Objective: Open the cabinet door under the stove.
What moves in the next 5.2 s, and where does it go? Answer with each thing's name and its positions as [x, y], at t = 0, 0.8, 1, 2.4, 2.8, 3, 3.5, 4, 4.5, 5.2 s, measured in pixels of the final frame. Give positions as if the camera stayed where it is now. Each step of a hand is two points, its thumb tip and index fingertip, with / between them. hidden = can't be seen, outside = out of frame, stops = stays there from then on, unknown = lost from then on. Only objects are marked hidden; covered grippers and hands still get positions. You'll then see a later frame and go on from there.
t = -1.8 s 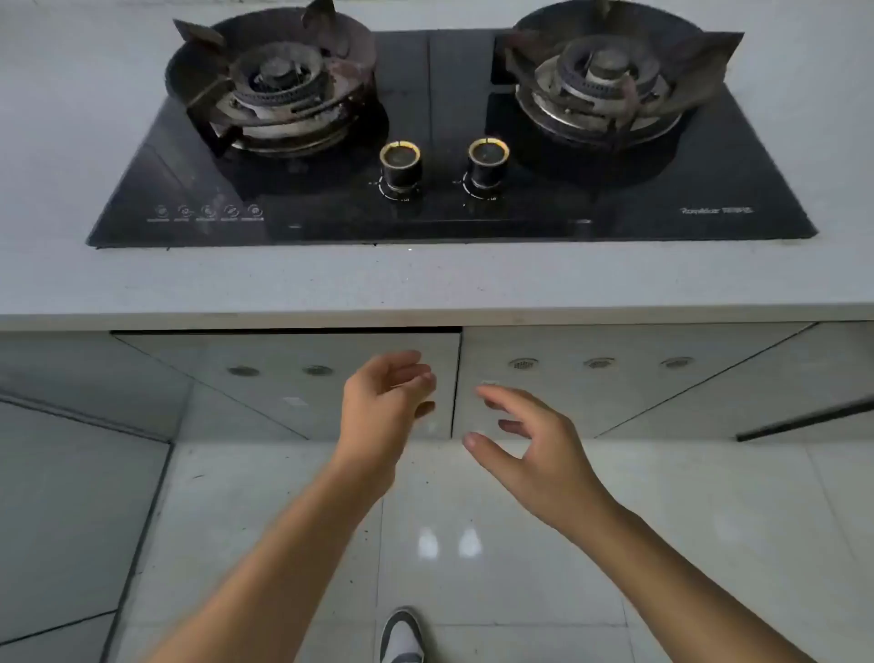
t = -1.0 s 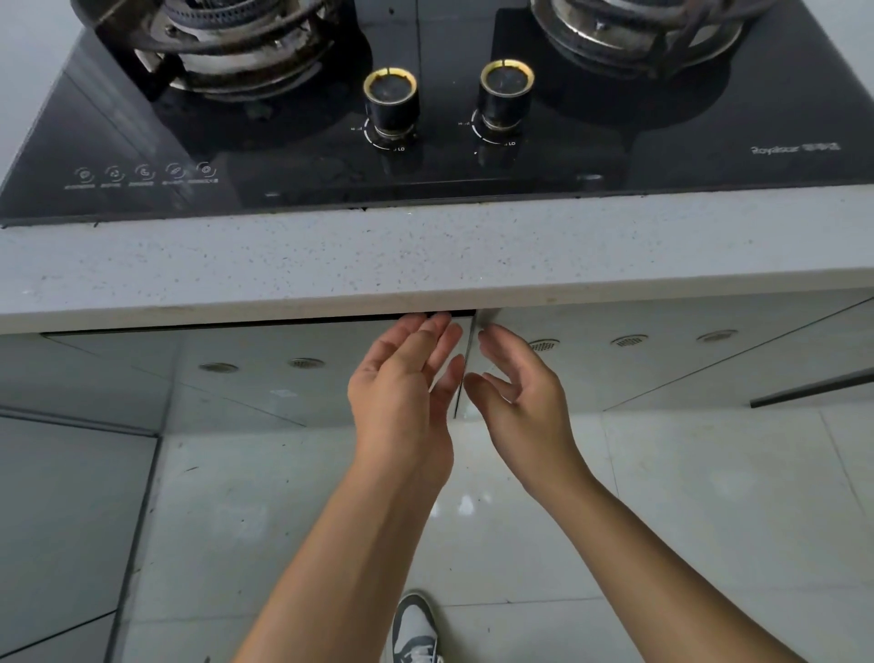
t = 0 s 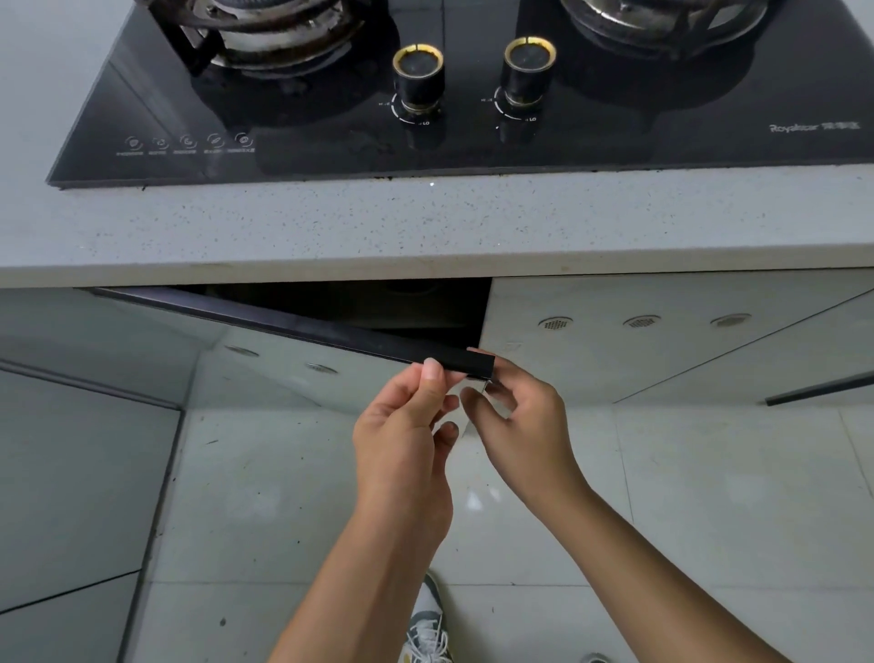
grey cabinet door with black trim: [321, 372] [285, 410] [272, 428] [230, 413] [173, 461] stops
grey cabinet door with black trim: [628, 338] [628, 338] [628, 338] [628, 338] [628, 338] [628, 338] [628, 338] [628, 338] [628, 338] [674, 365]
left hand: [439, 363]/[458, 371] [363, 540]/[372, 533] [272, 638]/[288, 630] outside outside/[44, 650] [308, 613]/[279, 552] [524, 461]/[494, 420] [493, 341]/[477, 285] [498, 323]/[494, 291] [539, 468]/[520, 389]
right hand: [468, 391]/[461, 351] [416, 651]/[405, 548] outside outside outside outside/[382, 593] [684, 512]/[666, 451] [561, 309]/[554, 285] [539, 295]/[527, 252] [602, 419]/[584, 380]

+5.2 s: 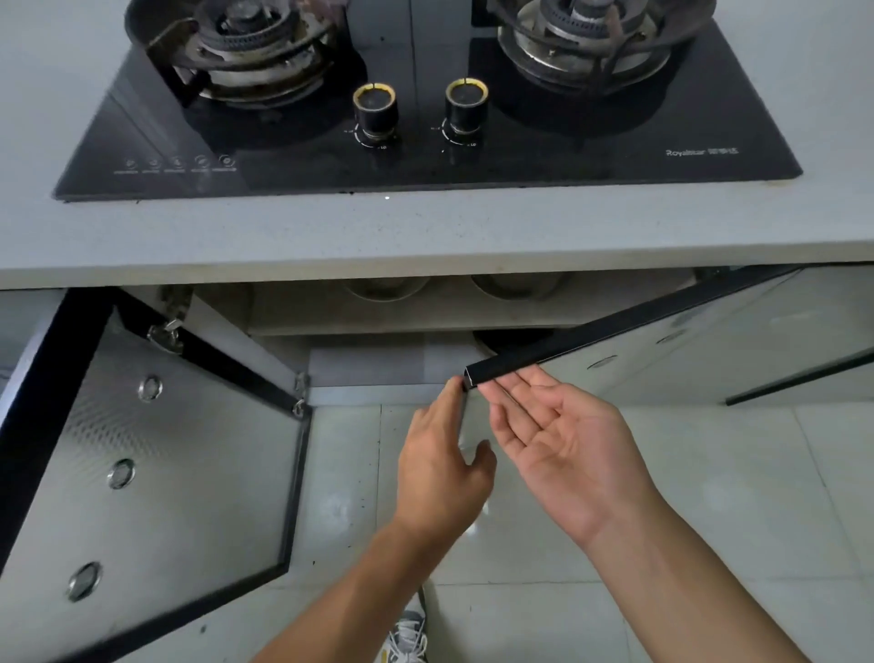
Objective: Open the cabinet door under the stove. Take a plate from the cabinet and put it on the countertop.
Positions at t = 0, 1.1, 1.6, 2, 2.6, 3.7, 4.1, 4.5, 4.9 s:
grey cabinet door with black trim: [615, 358] [720, 455] [776, 460] [673, 426] stops
left hand: [483, 442]/[465, 373] outside outside outside/[851, 576] [649, 630]/[609, 503] [502, 378]/[486, 326] [493, 312]/[465, 276] [464, 273]/[464, 278] [471, 280]/[465, 272]
right hand: [522, 389]/[510, 358] outside outside outside [675, 632]/[673, 505] [531, 374]/[541, 324] [538, 312]/[546, 297] [561, 278]/[562, 275] [554, 282]/[552, 285]

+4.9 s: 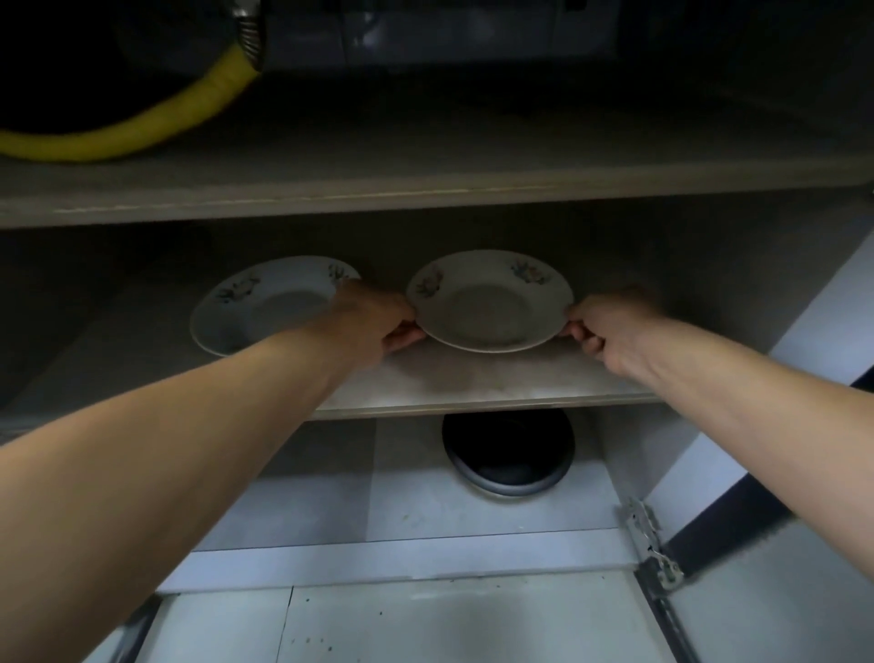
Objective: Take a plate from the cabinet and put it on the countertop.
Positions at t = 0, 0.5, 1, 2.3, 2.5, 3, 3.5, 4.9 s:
cream plate with colorful flowers: [490, 301] [494, 320] [480, 417] hidden hidden hidden hidden outside
left hand: [421, 319]/[410, 308] [417, 346]/[412, 338] [337, 518]/[346, 505] unknown
right hand: [566, 314]/[563, 315] [587, 345]/[584, 344] [630, 441]/[628, 433] unknown

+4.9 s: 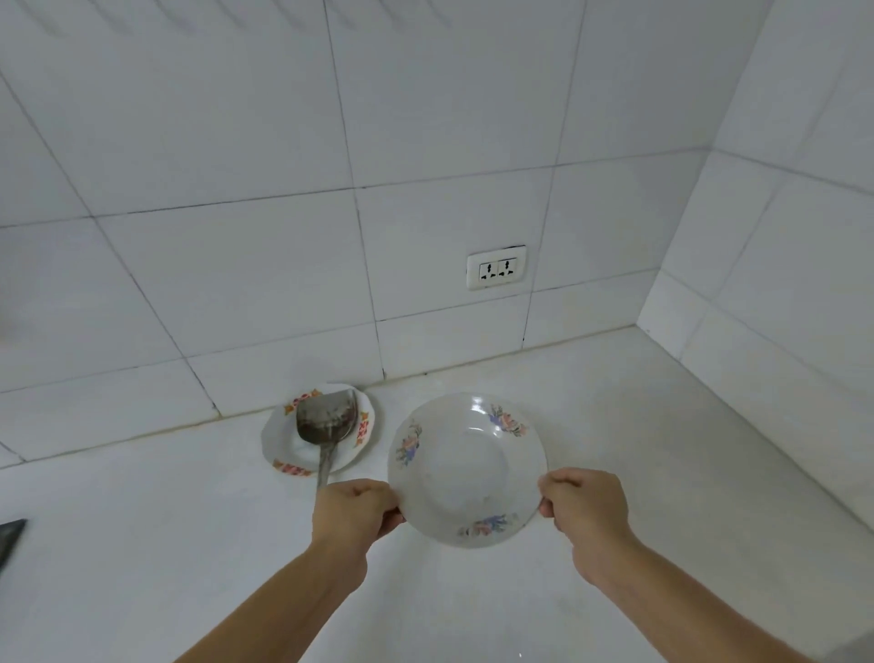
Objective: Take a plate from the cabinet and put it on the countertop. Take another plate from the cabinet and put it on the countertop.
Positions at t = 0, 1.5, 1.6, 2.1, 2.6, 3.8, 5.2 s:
cream plate with colorful flowers: [467, 469] [462, 399] [462, 398] [462, 399] [463, 400] [463, 400] hidden
left hand: [397, 505]/[402, 500] [422, 431]/[426, 420] [423, 432]/[428, 422] [424, 432]/[423, 426] [444, 395]/[428, 380] [422, 612]/[354, 537] unknown
right hand: [543, 488]/[533, 496] [511, 399]/[505, 397] [510, 397]/[505, 394] [509, 398]/[506, 395] [495, 382]/[495, 364] [437, 600]/[413, 499] unknown

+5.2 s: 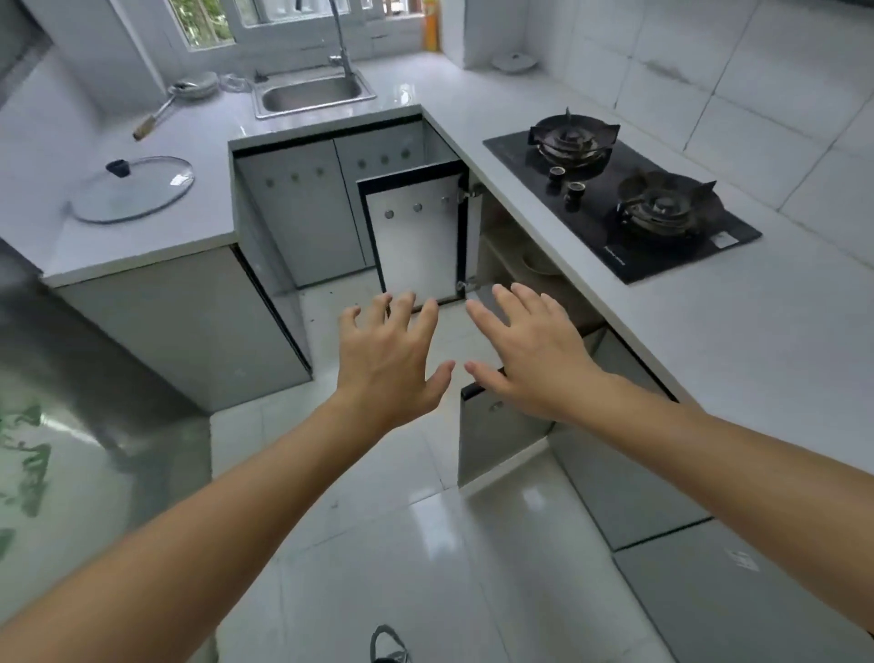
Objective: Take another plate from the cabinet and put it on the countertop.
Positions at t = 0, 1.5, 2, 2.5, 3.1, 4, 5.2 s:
white plate with pink and green flowers: [542, 260] [542, 260] [542, 260] [542, 260] [542, 260] [538, 258] [487, 237]
left hand: [447, 364]/[422, 310] [377, 181]/[383, 161] [445, 195]/[458, 178] [476, 245]/[485, 234] [509, 252]/[517, 243] [522, 245]/[527, 244] [466, 230]/[466, 229]
right hand: [466, 361]/[474, 299] [384, 177]/[406, 157] [448, 198]/[472, 189] [495, 260]/[514, 256] [532, 273]/[544, 272] [549, 272]/[551, 273] [506, 252]/[506, 250]

